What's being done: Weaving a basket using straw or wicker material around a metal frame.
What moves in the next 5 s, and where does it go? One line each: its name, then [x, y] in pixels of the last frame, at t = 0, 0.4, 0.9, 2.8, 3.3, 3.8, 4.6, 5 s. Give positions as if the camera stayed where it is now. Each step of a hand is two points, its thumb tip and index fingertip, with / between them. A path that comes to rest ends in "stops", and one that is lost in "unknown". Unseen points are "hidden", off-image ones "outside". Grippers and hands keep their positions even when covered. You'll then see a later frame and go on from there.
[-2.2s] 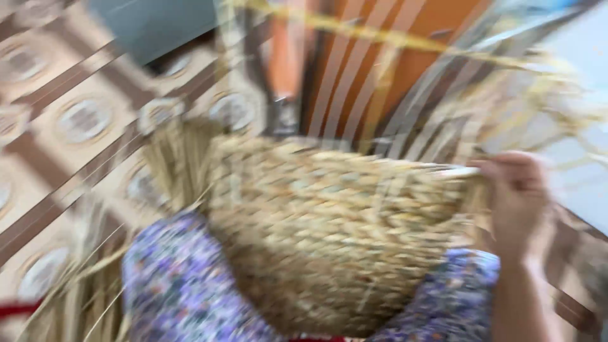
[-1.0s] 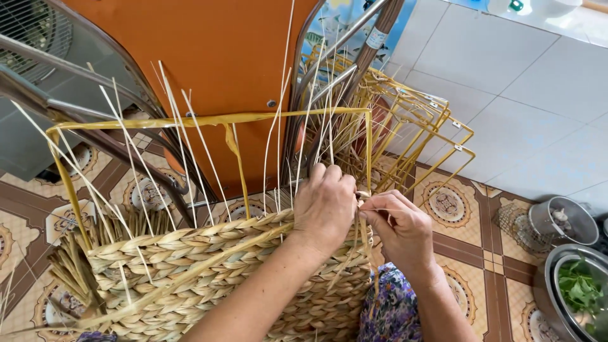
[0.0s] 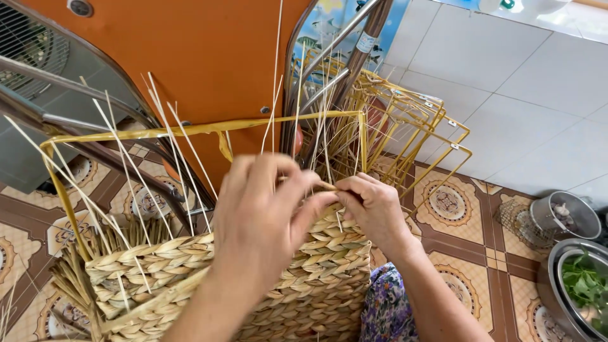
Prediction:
woven straw basket on yellow metal frame: [228, 252] [229, 256] [231, 255] hidden hidden [313, 233] [246, 266] [242, 267]
long pale greenish straw strand: [176, 294] hidden hidden [313, 270] [313, 270] [313, 270] [196, 287] [183, 277]
flat golden straw strand: hidden hidden hidden hidden hidden outside [313, 266] [309, 275]
left hand: [332, 206]/[318, 195] [329, 193]/[324, 191] [339, 204]/[338, 204] outside outside outside [348, 202]/[347, 196] [347, 208]/[339, 207]
right hand: [338, 195]/[336, 187] [350, 190]/[348, 186] [352, 188]/[350, 184] unknown

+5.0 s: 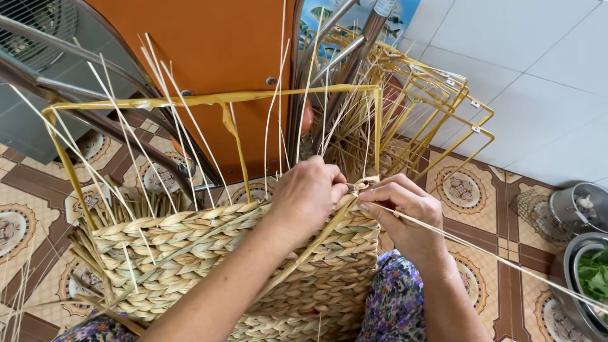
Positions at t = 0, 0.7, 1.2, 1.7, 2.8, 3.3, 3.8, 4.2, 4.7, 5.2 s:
long pale greenish straw strand: [185, 250] hidden hidden hidden [161, 281] [160, 283] [172, 217] [155, 210] [376, 218] [147, 159]
flat golden straw strand: [304, 255] [193, 251] [214, 212] [249, 213] [180, 146] [180, 149] [169, 140] [180, 150] [183, 154] [155, 213]
left hand: [348, 190]/[340, 188] [321, 190]/[325, 181] [329, 207]/[320, 202] [327, 170]/[333, 171] [306, 212]/[305, 197] [298, 200]/[304, 190] [296, 194]/[283, 180] [291, 210]/[292, 201] [314, 166]/[307, 173] [307, 186]/[296, 144]
right hand: [361, 206]/[364, 195] [368, 161]/[364, 160] [336, 172]/[338, 164] [346, 170]/[344, 162] [330, 172]/[333, 165] [347, 166]/[341, 161] [311, 184]/[311, 177] [315, 175]/[316, 169] [324, 173]/[321, 163] [313, 177]/[307, 169]

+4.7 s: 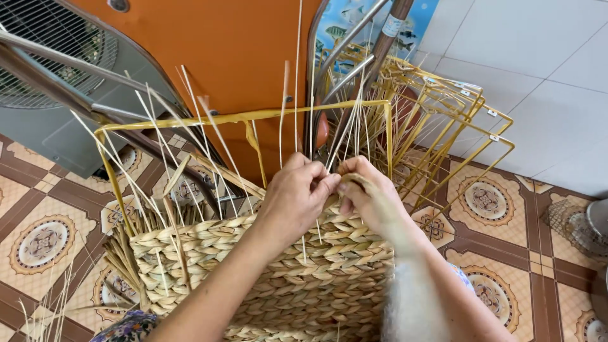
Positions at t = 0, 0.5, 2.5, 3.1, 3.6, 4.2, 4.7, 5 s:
long pale greenish straw strand: [394, 228] [175, 170] [286, 257] [304, 209] [294, 269] [300, 277] [273, 232] [258, 205]
flat golden straw strand: [209, 166] [185, 221] [267, 276] [308, 206] [242, 76] [167, 232] [161, 271] [168, 266]
left hand: [332, 177]/[324, 183] [326, 196]/[315, 156] outside/[277, 313] [295, 222]/[290, 234] [306, 201]/[319, 192] [268, 220]/[260, 222] [300, 225]/[302, 209] [299, 215]/[293, 204]
right hand: [342, 183]/[338, 173] [331, 187]/[324, 179] [345, 173]/[339, 166] [330, 215]/[323, 188] [334, 189]/[330, 185] [315, 201]/[314, 191] [337, 179]/[333, 169] [310, 213]/[303, 195]

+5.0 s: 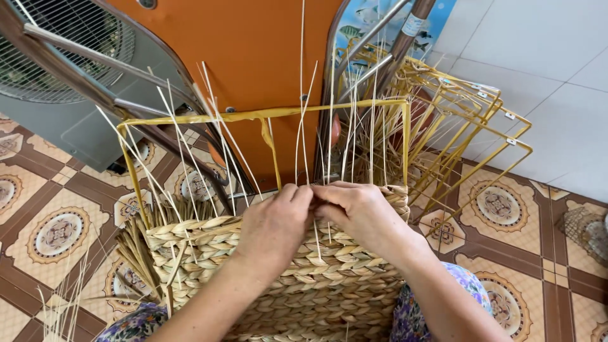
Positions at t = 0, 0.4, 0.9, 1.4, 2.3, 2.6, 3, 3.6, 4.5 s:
long pale greenish straw strand: [266, 201] [247, 166] [255, 166] [218, 106] [269, 186] [286, 212] [247, 272] [265, 191] [294, 66]
flat golden straw strand: [178, 258] [286, 207] [182, 248] [298, 216] [228, 159] [262, 153] [244, 197] [212, 273] [233, 306]
left hand: [307, 212]/[302, 201] [306, 244]/[291, 215] [320, 184]/[310, 191] [285, 210]/[275, 190] [261, 213]/[246, 199] [296, 186]/[306, 189] [198, 174]/[254, 161] [287, 250]/[283, 214] [271, 183]/[266, 152]
right hand: [319, 210]/[312, 192] [317, 191]/[319, 189] [327, 185]/[321, 183] [318, 195]/[308, 192] [297, 197]/[298, 192] [313, 192]/[307, 182] [305, 194]/[295, 189] [304, 188]/[299, 178] [293, 189]/[295, 177]

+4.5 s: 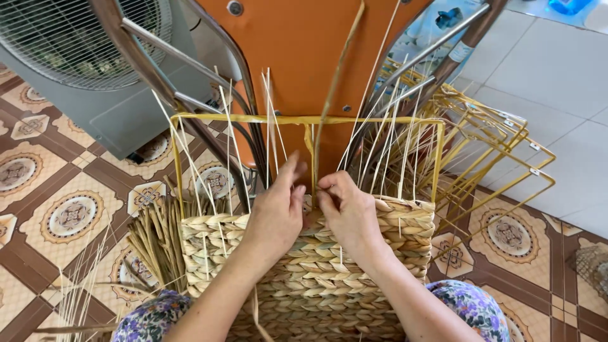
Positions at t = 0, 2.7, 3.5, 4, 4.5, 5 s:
woven straw basket on yellow metal frame: [308, 247] hidden [319, 260] [321, 254] [320, 251] [316, 250]
long pale greenish straw strand: [337, 81] hidden [170, 262] [184, 276] [200, 271] [155, 268]
flat golden straw strand: [256, 304] hidden [283, 328] [278, 298] [290, 289] [215, 296]
long pale yellow straw strand: hidden hidden [118, 287] [177, 259] [183, 241] [274, 221]
left hand: [303, 188]/[301, 158] outside [286, 253]/[292, 237] [319, 206]/[308, 204] [320, 203]/[315, 206] [273, 219]/[274, 221]

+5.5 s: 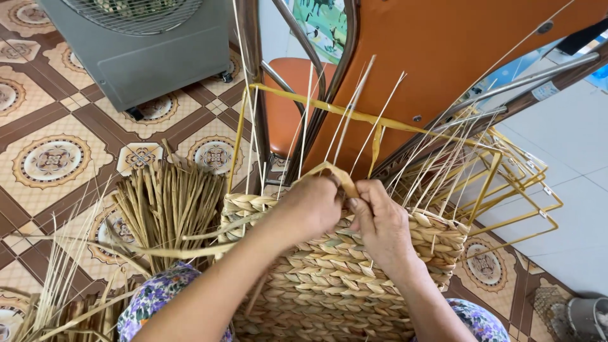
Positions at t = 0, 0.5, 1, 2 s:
long pale greenish straw strand: [195, 237] [199, 247] [183, 268] [184, 214]
flat golden straw strand: [261, 285] [319, 221] hidden hidden
long pale yellow straw strand: [185, 253] [161, 273] [149, 272] [363, 85]
left hand: [339, 197]/[337, 210] [308, 157]/[332, 166] [326, 249]/[334, 203] [341, 168]/[332, 180]
right hand: [355, 200]/[353, 196] [347, 195]/[338, 188] [349, 190]/[349, 184] [345, 194]/[339, 193]

